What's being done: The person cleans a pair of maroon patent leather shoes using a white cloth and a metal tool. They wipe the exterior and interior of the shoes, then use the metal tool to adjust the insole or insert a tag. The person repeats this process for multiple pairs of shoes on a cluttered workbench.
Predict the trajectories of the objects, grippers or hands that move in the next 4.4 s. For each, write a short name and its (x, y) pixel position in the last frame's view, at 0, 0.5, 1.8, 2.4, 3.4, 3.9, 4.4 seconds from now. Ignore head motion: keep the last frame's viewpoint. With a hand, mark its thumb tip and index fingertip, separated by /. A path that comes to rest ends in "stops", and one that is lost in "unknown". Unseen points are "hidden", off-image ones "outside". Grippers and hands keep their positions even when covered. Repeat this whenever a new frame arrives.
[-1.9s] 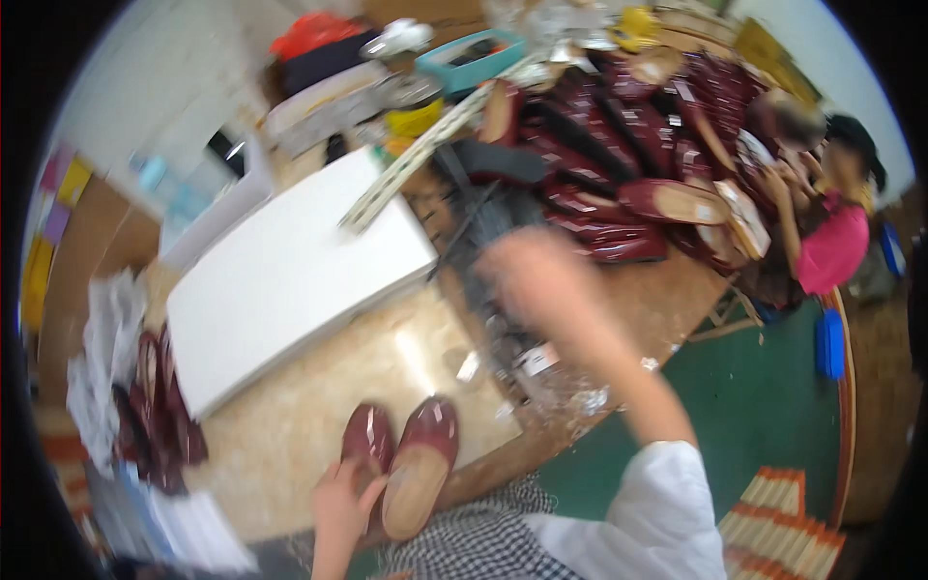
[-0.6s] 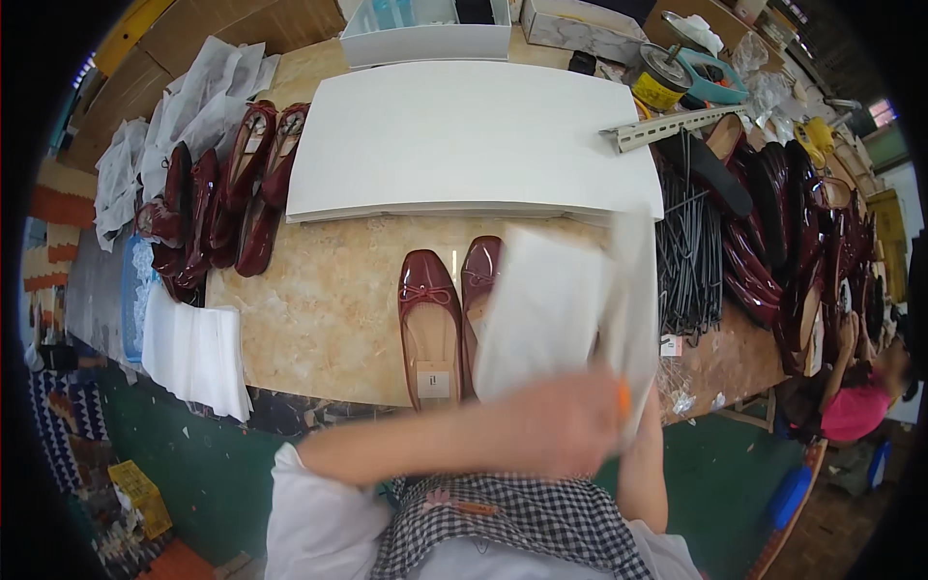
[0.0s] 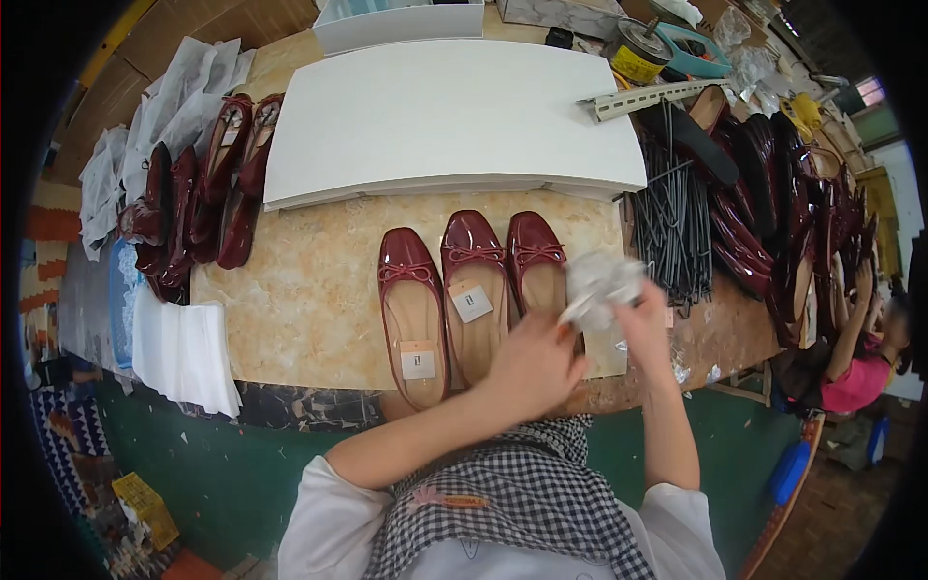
white tissue paper sheet: (600, 287) (534, 274) hidden (542, 263) stops
white tissue paper sheet: hidden (472, 118) (545, 348) (485, 295) (477, 272) stops
white tissue paper sheet: hidden hidden hidden hidden (434, 112) (431, 105) (472, 340)
left hand: (576, 359)/(561, 322) (579, 395)/(560, 354) (528, 366)/(524, 330) (533, 384)/(506, 344) (417, 354)/(528, 318) (455, 124)/(441, 83) (469, 339)/(468, 313)
right hand: (583, 319)/(584, 275) (542, 266)/(549, 223) (539, 329)/(520, 290) (496, 300)/(482, 270) (474, 381)/(436, 352) (541, 322)/(533, 280) (495, 325)/(488, 270)

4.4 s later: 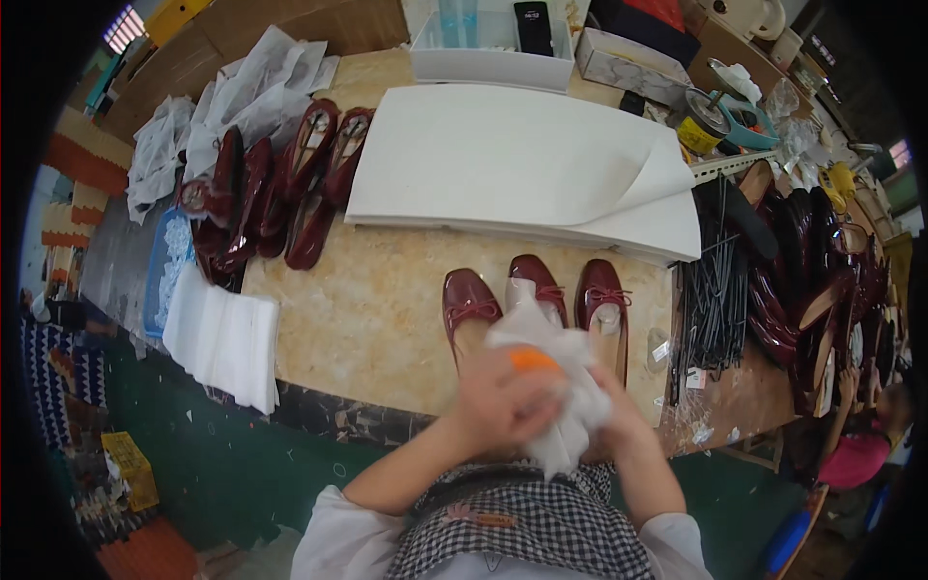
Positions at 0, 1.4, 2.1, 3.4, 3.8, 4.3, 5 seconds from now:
maroon patent shoe with bow: (471, 319) (596, 344) (502, 304) (428, 325) (381, 322) stops
maroon patent shoe with bow: (535, 286) (535, 286) (535, 286) (535, 286) (512, 345) (499, 308) (497, 316)
white tissue paper sheet: (551, 380) (610, 327) (509, 272) hidden hidden hidden hidden
black shoe support rod: hidden hidden hidden (430, 333) (369, 328) stops
black shoe support rod: hidden hidden hidden hidden (695, 351) (530, 325) (527, 315)
left hand: (543, 379)/(547, 355) (454, 369)/(447, 325) (435, 318)/(504, 322) (407, 342)/(409, 326) (494, 359)/(493, 330) (469, 335)/(490, 318) (490, 377)/(499, 318)
right hand: (560, 369)/(558, 319) (602, 319)/(634, 266) (718, 334)/(720, 339) (650, 339)/(654, 322) (696, 358)/(698, 353) (560, 390)/(552, 353) (539, 357)/(544, 324)

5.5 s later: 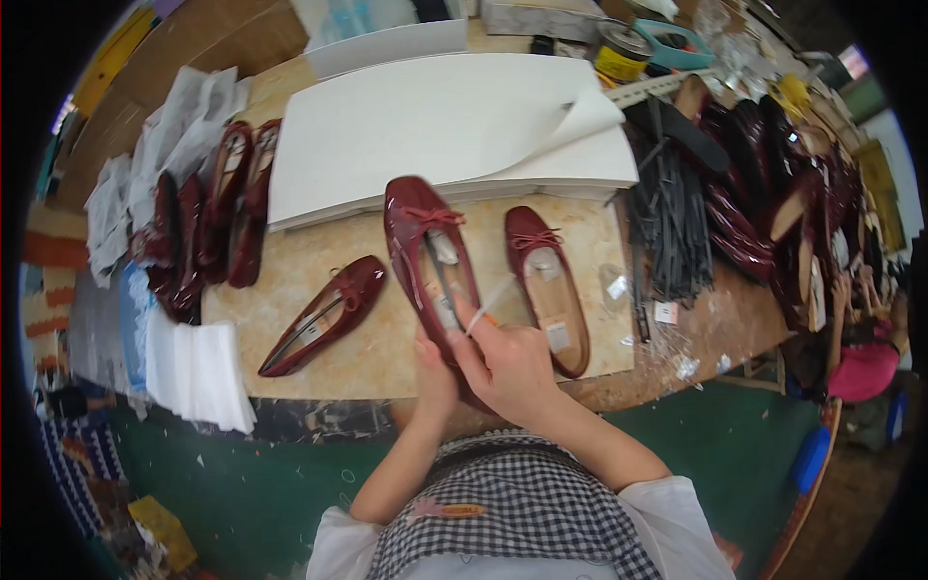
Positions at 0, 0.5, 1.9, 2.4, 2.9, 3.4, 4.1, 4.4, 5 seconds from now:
maroon patent shoe with bow: (325, 316) (325, 316) (325, 316) (346, 324) (190, 177) hidden hidden hidden hidden
maroon patent shoe with bow: (432, 278) (402, 325) (402, 325) (428, 315) (198, 191) hidden hidden hidden hidden
maroon patent shoe with bow: (547, 290) (555, 286) (473, 304) (452, 353) (202, 211) hidden hidden hidden hidden
maroon patent shoe with bow: hidden hidden hidden hidden (815, 204) (793, 223) (684, 260) (484, 241) (435, 294)
maroon patent shoe with bow: hidden hidden hidden hidden hidden (811, 154) (780, 185) (733, 219) (738, 211)
black shoe support rod: (312, 323) (312, 323) (312, 323) (338, 331) hidden hidden hidden hidden hidden
black shoe support rod: (447, 290) (395, 329) (395, 329) hidden hidden hidden hidden hidden hidden
black shoe support rod: hidden (662, 264) (484, 306) (462, 353) hidden hidden hidden hidden hidden
left hand: (409, 338)/(439, 302) (534, 315)/(511, 275) (487, 337)/(476, 307) (435, 376)/(420, 324) (179, 221)/(166, 198) (252, 111)/(245, 93) (636, 274)/(629, 270) (450, 280)/(458, 290) (411, 308)/(439, 308)
right hand: (460, 337)/(454, 307) (666, 251)/(679, 263) (492, 353)/(487, 320) (521, 345)/(506, 320) (652, 328)/(648, 305) (785, 242)/(794, 246) (805, 204)/(813, 187) (796, 233)/(800, 222) (762, 243)/(763, 238)

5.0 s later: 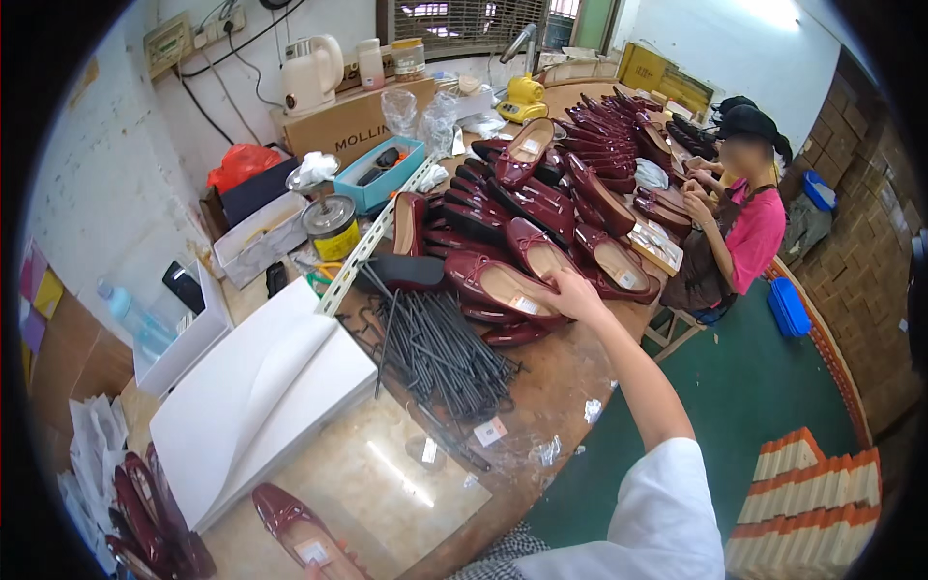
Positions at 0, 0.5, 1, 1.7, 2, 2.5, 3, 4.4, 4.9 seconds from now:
maroon patent shoe with bow: (307, 539) (288, 557) stops
maroon patent shoe with bow: (500, 286) (349, 520) (296, 537) stops
maroon patent shoe with bow: (542, 255) (362, 490) (356, 496) (347, 502) (363, 502) (351, 507) stops
white tissue paper sheet: hidden (235, 397) (337, 477) (387, 512) (366, 501) (354, 491) stops
white tissue paper sheet: hidden hidden hidden (240, 422) (240, 422) (236, 419) (368, 533) (306, 509) (306, 509)
white tissue paper sheet: hidden hidden hidden hidden hidden hidden (214, 447) (206, 455) outside
left hand: (305, 553)/(331, 538) (231, 472)/(181, 451) (385, 542)/(373, 535) (450, 538)/(409, 513) (468, 543)/(425, 521) (245, 425)/(218, 400) (355, 559)/(347, 552) (235, 420)/(211, 404) (350, 575)/(330, 563)
right hand: (549, 283)/(550, 274) (409, 509)/(396, 493) (394, 497)/(390, 462) (397, 503)/(379, 482) (385, 500)/(360, 475) (404, 492)/(384, 466) (368, 523)/(353, 493) (360, 510)/(333, 484) (361, 551)/(338, 533)

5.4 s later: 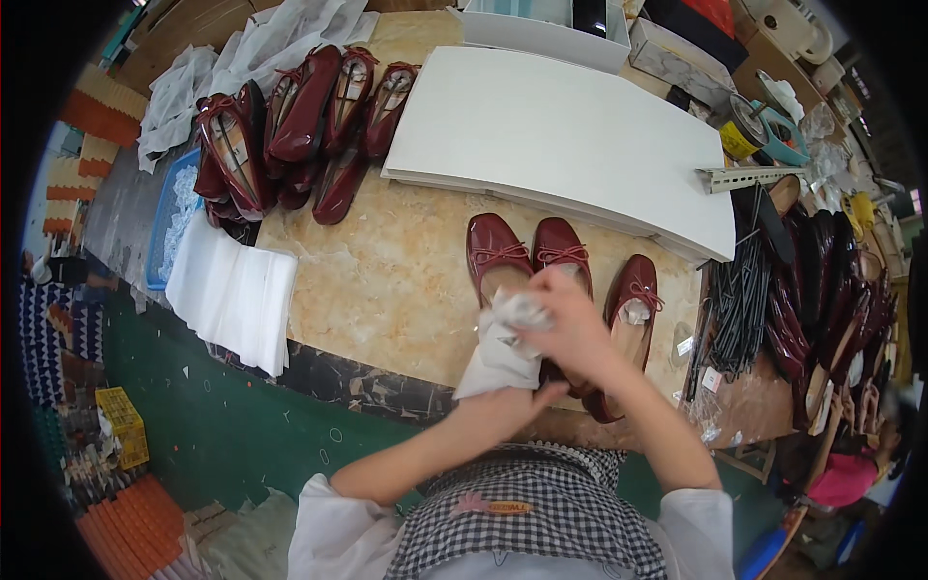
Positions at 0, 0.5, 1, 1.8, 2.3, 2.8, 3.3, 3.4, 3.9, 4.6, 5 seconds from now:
maroon patent shoe with bow: (499, 278) (500, 291) (632, 314) (494, 305) (537, 281) (486, 301) (406, 288) stops
maroon patent shoe with bow: (561, 261) (561, 261) (561, 261) (561, 261) (561, 261) (561, 261) (559, 309) (558, 313) (552, 280) (515, 294) (451, 296)
white tissue paper sheet: (562, 275) (562, 275) (562, 275) (562, 275) (562, 275) (562, 275) (554, 280) (557, 275) (560, 252) hidden hidden
white tissue paper sheet: (505, 342) (504, 273) (626, 294) (493, 271) (546, 262) (501, 271) hidden hidden hidden hidden hidden
black shoe support rod: hidden hidden hidden (670, 284) (583, 289) (479, 323) (400, 295) stops
black shoe support rod: hidden hidden hidden hidden hidden hidden (731, 305) (738, 331) (581, 300) (518, 295) (450, 300)
left hand: (557, 379)/(534, 336) (557, 391)/(532, 341) outside (457, 320)/(487, 302) (515, 322)/(513, 274) (438, 329)/(466, 318) (529, 328)/(523, 299) (519, 320)/(551, 322) (533, 316)/(531, 277) (478, 332)/(504, 316) (593, 350)/(588, 307)
right hand: (537, 309)/(531, 287) (509, 262)/(503, 221) (714, 319)/(717, 306) (656, 342)/(668, 299) (596, 345)/(586, 310) (591, 336)/(586, 308) (731, 325)/(733, 319) (737, 349)/(740, 341) (609, 368)/(608, 325) (566, 352)/(569, 314) (734, 311)/(733, 315)

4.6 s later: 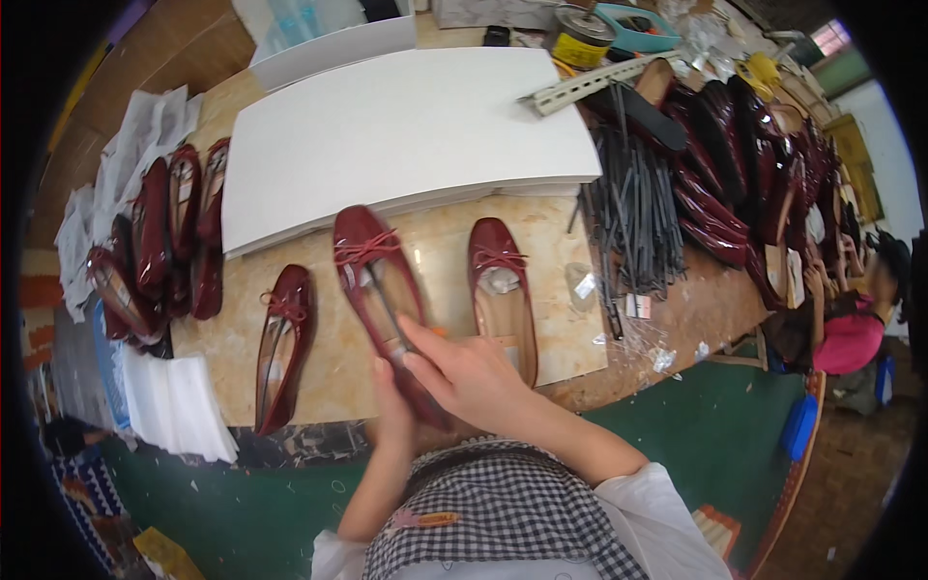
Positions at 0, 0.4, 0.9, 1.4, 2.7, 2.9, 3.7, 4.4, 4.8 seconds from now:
maroon patent shoe with bow: (384, 307) (334, 332) (334, 332) (334, 332) hidden hidden hidden hidden hidden
maroon patent shoe with bow: (500, 297) (515, 306) (391, 282) (382, 301) hidden hidden hidden hidden hidden
maroon patent shoe with bow: hidden hidden hidden hidden hidden hidden (396, 317) (372, 339) (372, 339)
maroon patent shoe with bow: hidden hidden hidden hidden hidden hidden (483, 280) (430, 299) (430, 299)
maroon patent shoe with bow: hidden hidden hidden hidden (740, 198) (740, 198) (513, 244) (508, 299) (508, 299)
white tissue paper sheet: (499, 280) (499, 280) (385, 247) (384, 254) hidden hidden hidden hidden hidden
white tissue paper sheet: hidden hidden hidden hidden (429, 128) (429, 128) (429, 128) (386, 133) (554, 389)
black shoe support rod: (387, 307) (327, 340) (327, 340) (327, 340) hidden hidden hidden hidden hidden
black shoe support rod: hidden (639, 230) (450, 289) (433, 291) hidden hidden hidden hidden hidden
left hand: (359, 359)/(389, 331) (481, 331)/(464, 290) (381, 315)/(390, 280) (395, 359)/(398, 289) unknown
right hand: (426, 353)/(415, 315) (636, 227)/(638, 231) (486, 348)/(475, 299) (448, 326)/(441, 291) (674, 290)/(673, 270) (714, 252)/(726, 208) (487, 320)/(490, 291) (530, 352)/(537, 299) (537, 365)/(519, 305)

